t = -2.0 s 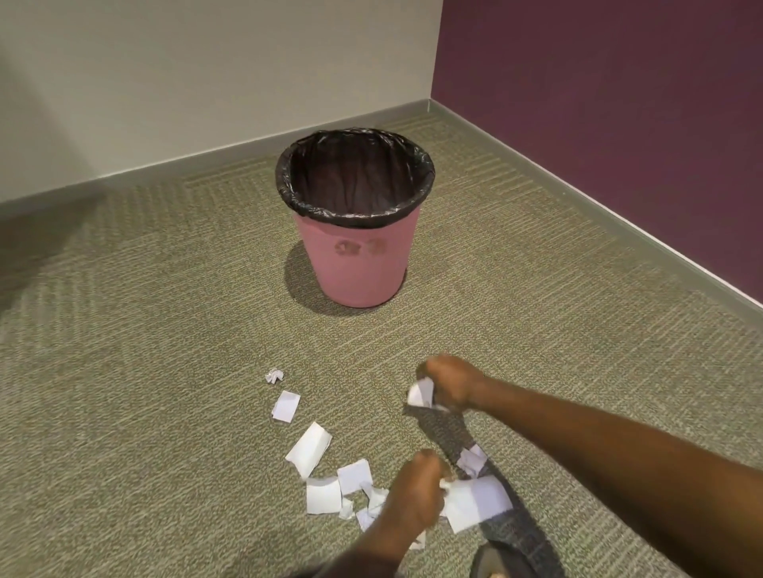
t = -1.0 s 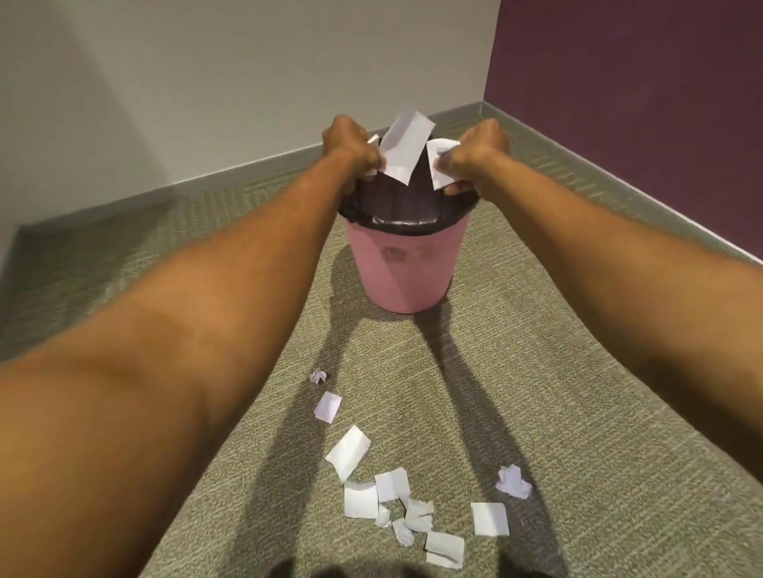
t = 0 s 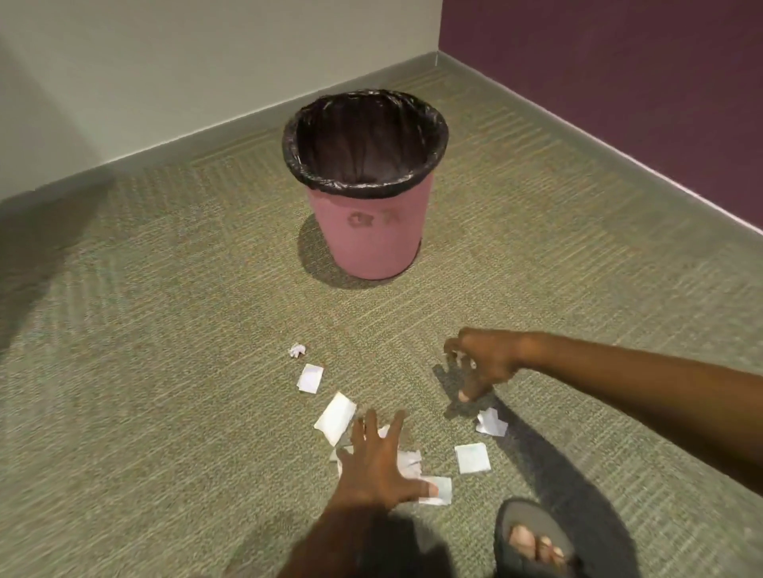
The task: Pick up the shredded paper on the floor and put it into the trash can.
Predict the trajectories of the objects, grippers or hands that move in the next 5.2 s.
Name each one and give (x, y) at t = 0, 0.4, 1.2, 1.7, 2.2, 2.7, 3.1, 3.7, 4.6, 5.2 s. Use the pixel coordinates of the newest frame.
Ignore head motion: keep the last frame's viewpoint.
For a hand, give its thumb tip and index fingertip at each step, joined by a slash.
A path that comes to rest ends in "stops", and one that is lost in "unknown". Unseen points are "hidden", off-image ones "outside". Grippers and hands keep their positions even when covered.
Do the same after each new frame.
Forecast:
long creased white paper piece: (335, 418) (335, 418) (335, 418) (335, 418) (335, 418) (335, 418) (335, 418) (335, 418) (365, 464) (310, 183)
curled square paper piece: (341, 459) (341, 459) (341, 459) (341, 459) (341, 459) (341, 459) (341, 459) (341, 459) (359, 470) (299, 194)
bunch of white paper scraps: (407, 461) (407, 461) (409, 477) (396, 436) (377, 420) (294, 225) (351, 150) hidden hidden hidden
small torn paper scrap: (393, 508) (393, 508) (393, 508) (393, 508) (393, 508) (393, 508) (393, 508) (393, 508) (374, 317) (363, 203)
creased square paper piece: (436, 490) (436, 490) (436, 490) (435, 494) (434, 517) (418, 537) (418, 537) (418, 537) (390, 340) (370, 200)
flat square paper piece: (472, 458) (472, 458) (459, 483) (452, 489) (440, 508) (411, 275) (382, 119) hidden hidden hidden
crumpled white paper piece: (491, 423) (491, 423) (464, 443) (447, 456) (431, 360) (414, 257) (382, 117) hidden hidden hidden
left hand: (437, 490)/(401, 408) (432, 505)/(424, 447) (407, 459)/(411, 466) (404, 426)/(403, 430) (389, 409)/(392, 415) (324, 216)/(317, 210) (373, 130)/(354, 124) (345, 389)/(332, 370) (355, 460)/(372, 449) (301, 173)/(310, 161)
right hand: (462, 396)/(448, 347) (488, 487)/(471, 430) (477, 468)/(455, 451) (458, 518)/(423, 454) (457, 483)/(435, 474) (415, 250)/(402, 228) (374, 122)/(378, 88) (397, 479)/(378, 438) (422, 531)/(420, 524) (370, 187)/(365, 180)

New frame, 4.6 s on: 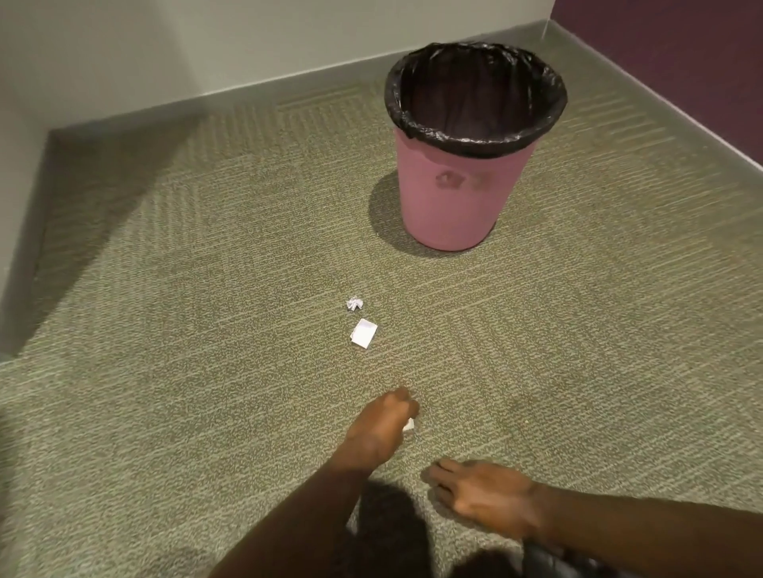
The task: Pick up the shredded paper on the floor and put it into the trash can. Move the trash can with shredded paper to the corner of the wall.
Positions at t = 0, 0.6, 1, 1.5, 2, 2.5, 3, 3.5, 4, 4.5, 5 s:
tiny crumpled paper ball: (354, 304) (354, 304) (354, 304) (354, 304) (360, 299) (362, 271) (412, 66) hidden hidden hidden hidden
small rectangular paper scrap: (364, 333) (364, 333) (364, 333) (364, 333) (363, 336) (388, 345) (447, 96) (479, 132) hidden hidden hidden
long creased white paper piece: (408, 423) (419, 123) (457, 69) hidden hidden hidden hidden hidden hidden hidden hidden
curled square paper piece: (408, 424) (425, 124) (461, 70) hidden hidden hidden hidden hidden hidden hidden hidden
small torn paper scrap: (461, 297) (483, 148) (507, 84) hidden hidden hidden hidden hidden hidden hidden hidden
creased square paper piece: (474, 299) (486, 146) (510, 82) hidden hidden hidden hidden hidden hidden hidden hidden
left hand: (396, 418)/(414, 411) (410, 113)/(420, 101) (459, 69)/(452, 31) (390, 79)/(393, 85) (360, 307)/(366, 297) (365, 268)/(366, 263) (420, 66)/(417, 56) (450, 76)/(445, 62) (385, 102)/(387, 116) (393, 114)/(402, 111) (386, 69)/(400, 52)
right hand: (455, 499)/(452, 493) (482, 136)/(477, 127) (516, 71)/(507, 66) (465, 86)/(461, 90) (385, 335)/(358, 326) (397, 331)/(387, 330) (464, 92)/(457, 91) (510, 76)/(495, 79) (559, 90)/(564, 110) (548, 110)/(545, 118) (575, 54)/(578, 68)

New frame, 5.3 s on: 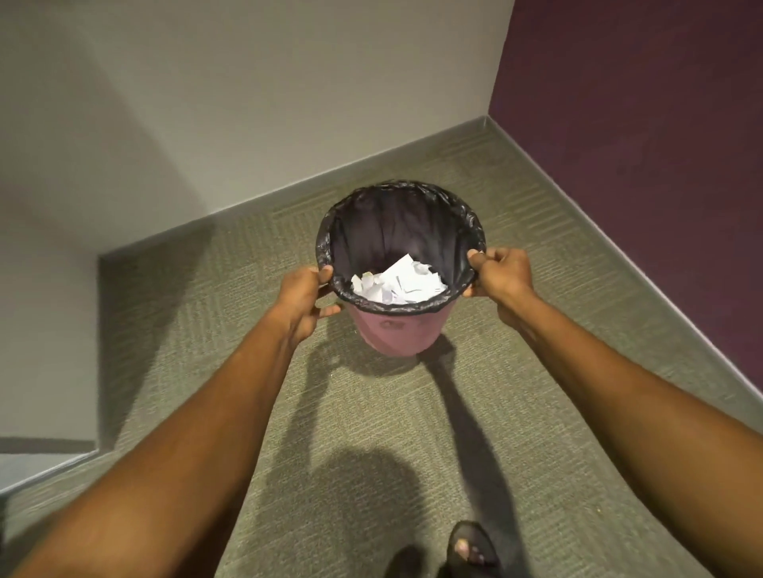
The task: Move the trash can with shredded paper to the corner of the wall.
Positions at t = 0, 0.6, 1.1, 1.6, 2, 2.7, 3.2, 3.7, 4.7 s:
pink trash can with black liner: (401, 266) (411, 209) (425, 163) (438, 75) (483, 22) (513, 26) (487, 110) (484, 128) (486, 100)
left hand: (329, 272)/(336, 266) (259, 22)/(289, 12) outside outside outside outside (450, 74)/(450, 73) (455, 109)/(452, 114) (471, 113)/(470, 100)
right hand: (474, 251)/(477, 265) outside/(673, 9) outside outside outside outside (534, 86)/(538, 96) (523, 128)/(527, 137) (499, 112)/(508, 115)

